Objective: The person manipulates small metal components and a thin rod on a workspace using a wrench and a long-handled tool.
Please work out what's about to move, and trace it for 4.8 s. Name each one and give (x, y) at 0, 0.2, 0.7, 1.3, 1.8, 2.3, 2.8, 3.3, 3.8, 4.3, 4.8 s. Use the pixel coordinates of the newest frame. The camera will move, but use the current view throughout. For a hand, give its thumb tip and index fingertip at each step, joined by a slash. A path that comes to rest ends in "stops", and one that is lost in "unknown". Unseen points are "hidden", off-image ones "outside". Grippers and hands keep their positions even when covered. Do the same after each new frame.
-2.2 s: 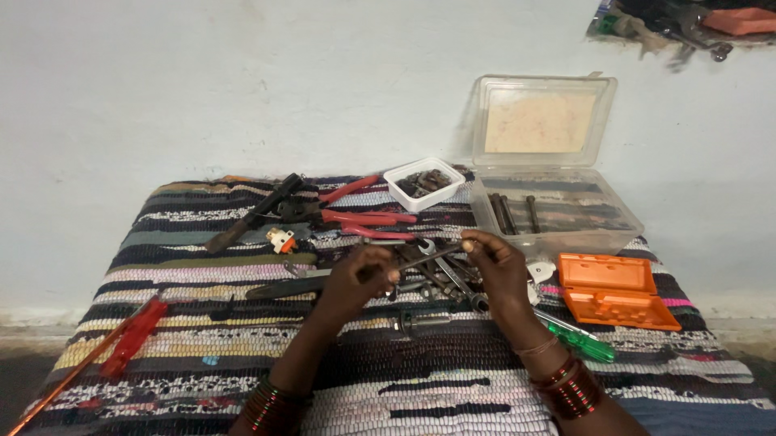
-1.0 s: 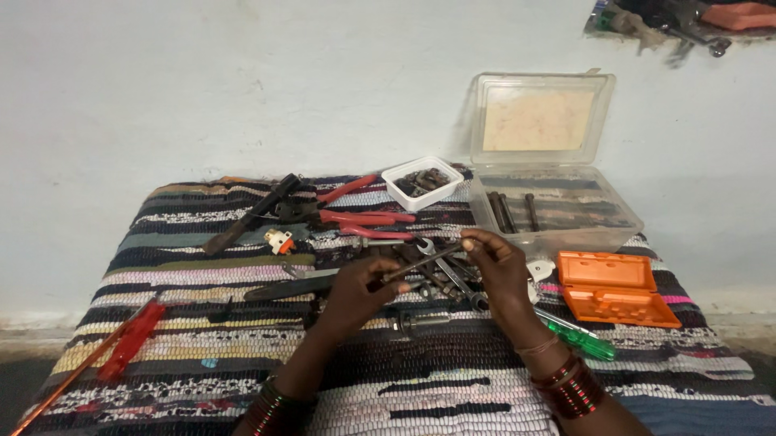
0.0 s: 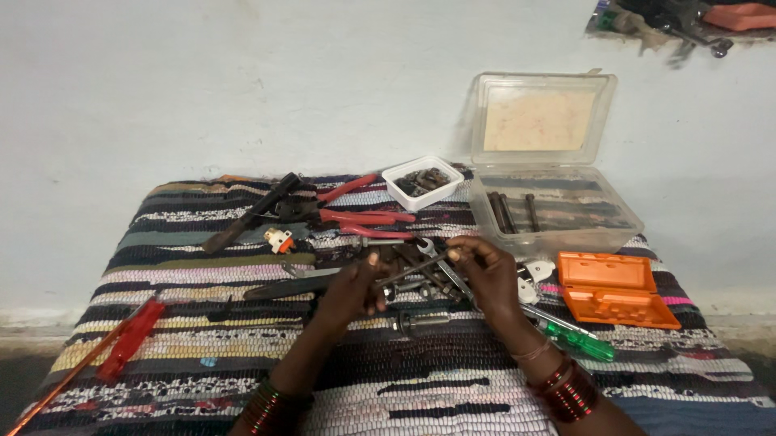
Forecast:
long dark bolt: (413, 268) (411, 267) (404, 262) (406, 274) (408, 269) (408, 273) (407, 293) (413, 296) (416, 290) (411, 272) (410, 296)
left hand: (374, 258)/(390, 277) (390, 272)/(390, 278) (372, 254)/(373, 278) (379, 262)/(382, 287) (393, 275)/(385, 272) (397, 283)/(387, 282) (391, 284)/(397, 310) (392, 297)/(395, 334) (398, 305)/(403, 318) (394, 295)/(405, 306) (391, 307)/(401, 339)
right hand: (451, 255)/(448, 242) (451, 254)/(448, 243) (440, 264)/(440, 252) (436, 270)/(436, 259) (438, 267)/(438, 256) (438, 270)/(437, 257) (444, 281)/(442, 272) (444, 285)/(440, 275) (447, 277)/(440, 265) (430, 251)/(424, 240) (435, 248)/(428, 243)

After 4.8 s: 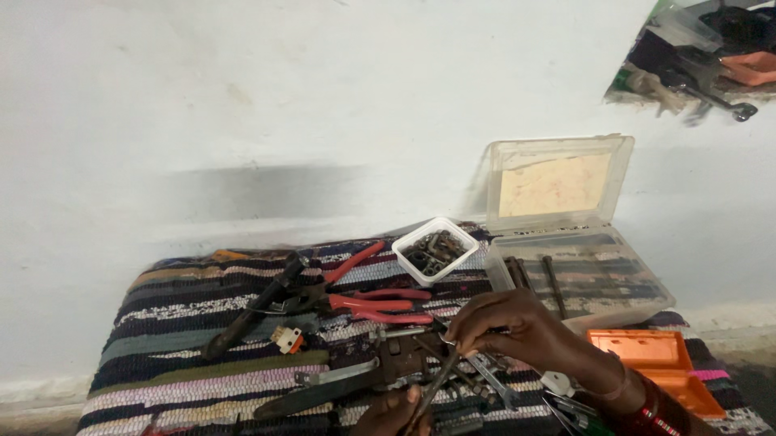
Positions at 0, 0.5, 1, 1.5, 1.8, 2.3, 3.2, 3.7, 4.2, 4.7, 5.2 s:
long dark bolt: (434, 388) (436, 367) (414, 345) (408, 340) (416, 348) (479, 331) (523, 292) (538, 280) (544, 287) stops
small metal nut: (453, 343) (451, 335) (466, 243) hidden hidden hidden hidden hidden hidden hidden hidden
left hand: (408, 384)/(422, 421) (415, 380)/(428, 408) (395, 368)/(418, 393) (397, 362)/(410, 381) (408, 371)/(414, 375) (402, 368)/(409, 367) (409, 371)/(413, 382) (413, 369)/(413, 383) (411, 367)/(413, 378) (377, 355)/(380, 358) (386, 361)/(385, 360)
right hand: (466, 349)/(458, 346) (464, 339)/(456, 330) (472, 247)/(464, 238) (447, 234)/(442, 234) (436, 313)/(426, 309) (511, 337)/(495, 330) (554, 266)/(560, 276) (536, 277)/(534, 270) (532, 274)/(527, 259) (408, 428)/(398, 398) (461, 381)/(444, 371)

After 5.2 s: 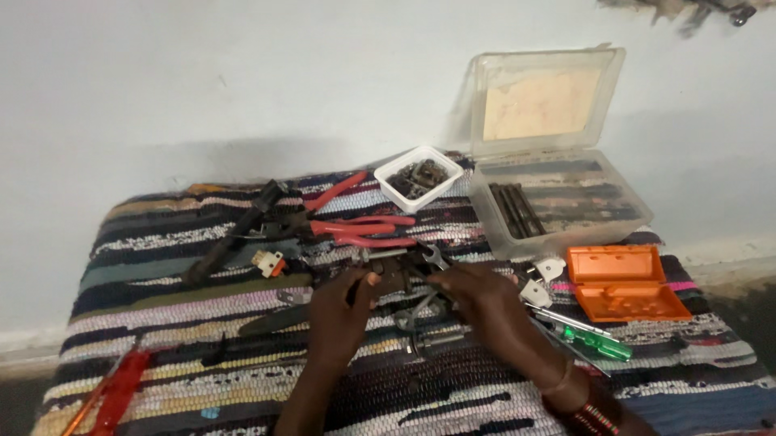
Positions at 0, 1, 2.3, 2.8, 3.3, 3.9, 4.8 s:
long steel bolt with nut: (460, 257) (460, 257) (447, 252) (479, 213) (439, 259) (451, 264) (450, 269)
long dark bolt with nuts: hidden (425, 275) (485, 323) (485, 323) hidden hidden hidden
left hand: (376, 276)/(376, 278) (408, 303)/(394, 305) (411, 299)/(404, 300) (412, 293)/(406, 288) (430, 318)/(425, 306) (410, 299)/(408, 280) (408, 299)/(404, 280)
right hand: (447, 291)/(432, 282) (443, 303)/(443, 288) (462, 272)/(473, 266) (481, 241)/(486, 236) (432, 291)/(427, 284) (439, 278)/(434, 266) (439, 279)/(434, 274)

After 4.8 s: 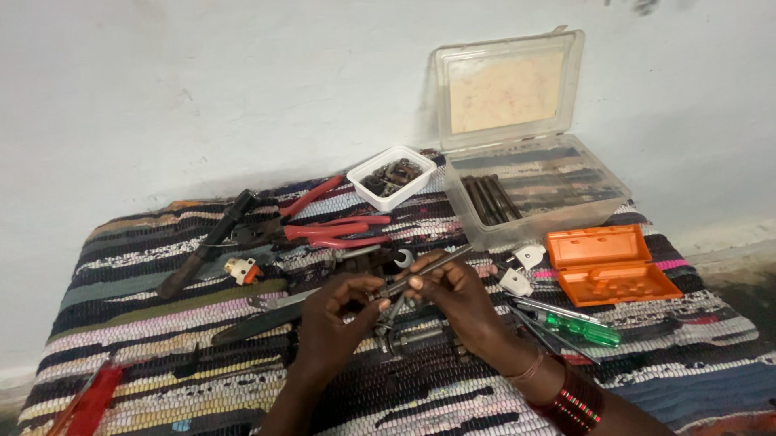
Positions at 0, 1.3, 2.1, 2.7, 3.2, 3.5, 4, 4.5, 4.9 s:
long steel bolt with nut: (424, 270) (428, 268) (429, 269) (426, 270) (423, 272) (428, 271) (426, 273) (404, 266) (400, 269)
left hand: (384, 305)/(379, 285) (375, 287)/(382, 305) (383, 292)/(379, 287) (389, 300)/(381, 283) (389, 302)/(380, 275) (378, 287)/(381, 290) (382, 296)/(383, 288) (371, 290)/(367, 277) (368, 289)/(366, 274)
right hand: (414, 281)/(409, 277) (414, 281)/(411, 275) (414, 279)/(411, 277) (412, 282)/(409, 277) (413, 282)/(410, 275) (413, 281)/(410, 276) (416, 277)/(408, 273) (438, 251)/(432, 258) (436, 258)/(425, 254)

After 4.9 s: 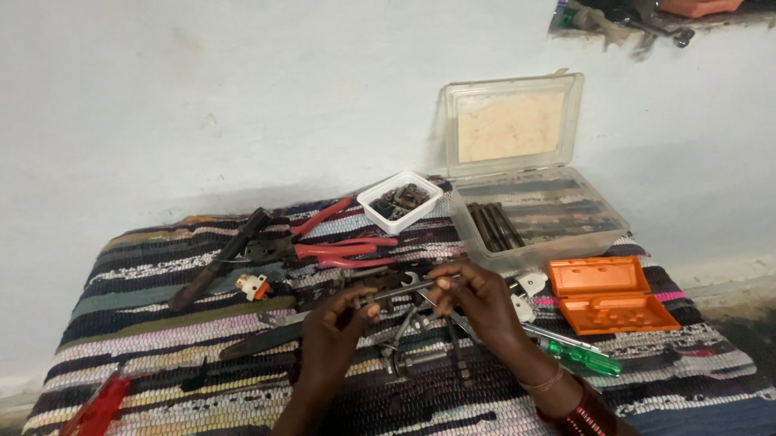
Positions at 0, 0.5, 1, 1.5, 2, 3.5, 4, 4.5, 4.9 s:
long steel bolt with nut: (406, 289) (400, 288) (398, 289) (390, 293) stops
right hand: (442, 280)/(431, 275) (441, 284)/(432, 274) (440, 286)/(430, 276) (437, 285)/(426, 287) (438, 281)/(427, 285) (439, 283)/(426, 284) (441, 279)/(423, 290) (437, 284)/(420, 290) (435, 283)/(424, 300)

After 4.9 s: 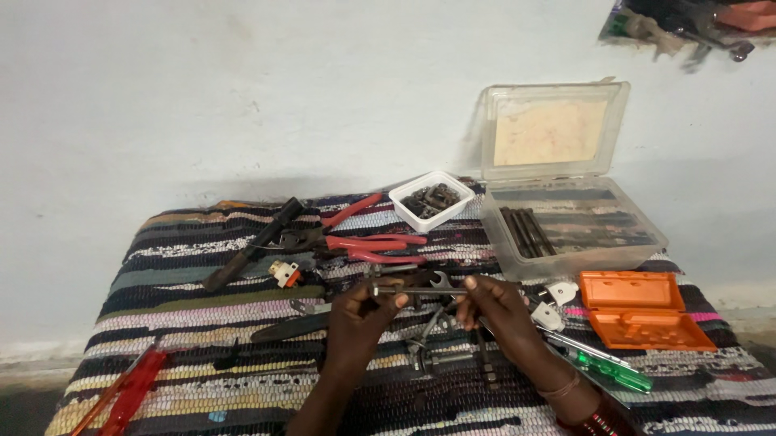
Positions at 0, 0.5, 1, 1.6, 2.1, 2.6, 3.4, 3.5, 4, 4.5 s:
right hand: (468, 283)/(456, 299) (465, 287)/(451, 301) (458, 294)/(445, 301) (464, 291)/(451, 307) (465, 293)/(450, 294) (462, 299)/(450, 299) stops

